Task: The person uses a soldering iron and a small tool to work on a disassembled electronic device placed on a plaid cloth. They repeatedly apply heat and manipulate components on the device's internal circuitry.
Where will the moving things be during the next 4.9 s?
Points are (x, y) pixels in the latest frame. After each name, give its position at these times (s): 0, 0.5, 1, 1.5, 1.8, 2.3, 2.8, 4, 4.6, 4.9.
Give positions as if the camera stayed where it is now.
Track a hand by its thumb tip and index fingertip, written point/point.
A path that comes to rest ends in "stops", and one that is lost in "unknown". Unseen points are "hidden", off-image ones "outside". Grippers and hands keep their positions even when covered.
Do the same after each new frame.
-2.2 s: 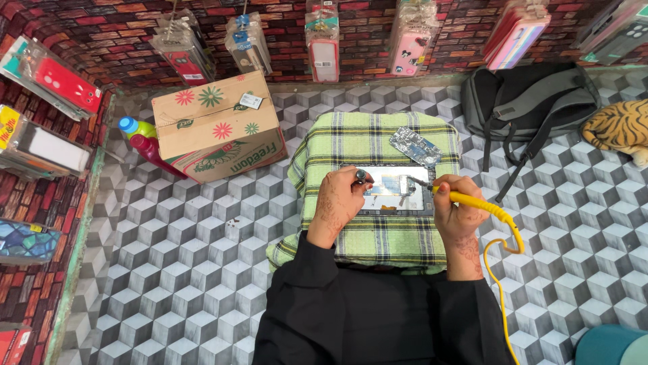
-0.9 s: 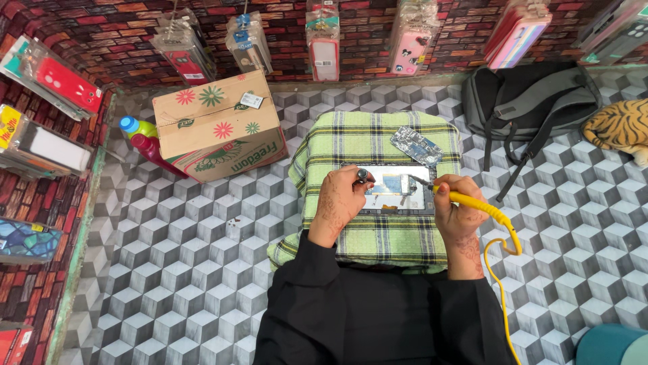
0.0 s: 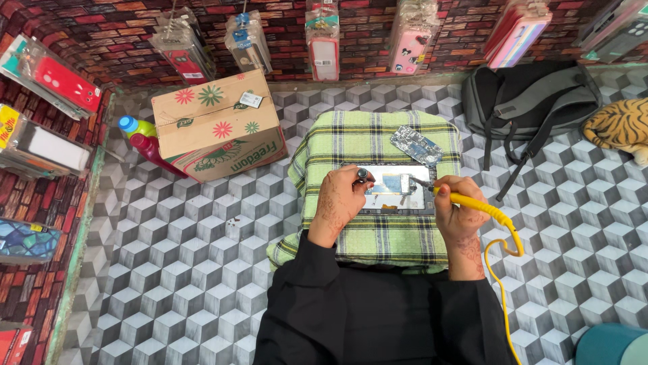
yellow soldering iron: (461, 199) (460, 198) (459, 197) (461, 197) (461, 197) (459, 197) (458, 193) (460, 181) stops
right hand: (441, 181)/(451, 184) (440, 179)/(447, 183) (440, 180)/(448, 182) (443, 181)/(451, 184) (443, 180)/(451, 182) (441, 180)/(451, 181) (439, 176)/(447, 177) (443, 165)/(450, 170) stops

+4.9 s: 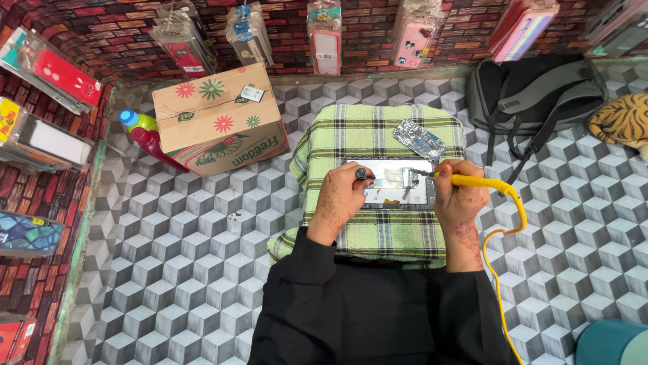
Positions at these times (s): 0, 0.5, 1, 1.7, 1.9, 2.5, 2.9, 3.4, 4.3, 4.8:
yellow soldering iron: (462, 180) (463, 182) (469, 187) (471, 189) (470, 189) stops
right hand: (443, 164)/(450, 167) (445, 166)/(453, 169) (454, 169)/(462, 173) (456, 170)/(461, 175) (455, 171)/(461, 175) (453, 171)/(461, 175) (453, 171)/(462, 175) (450, 172)/(457, 175) stops

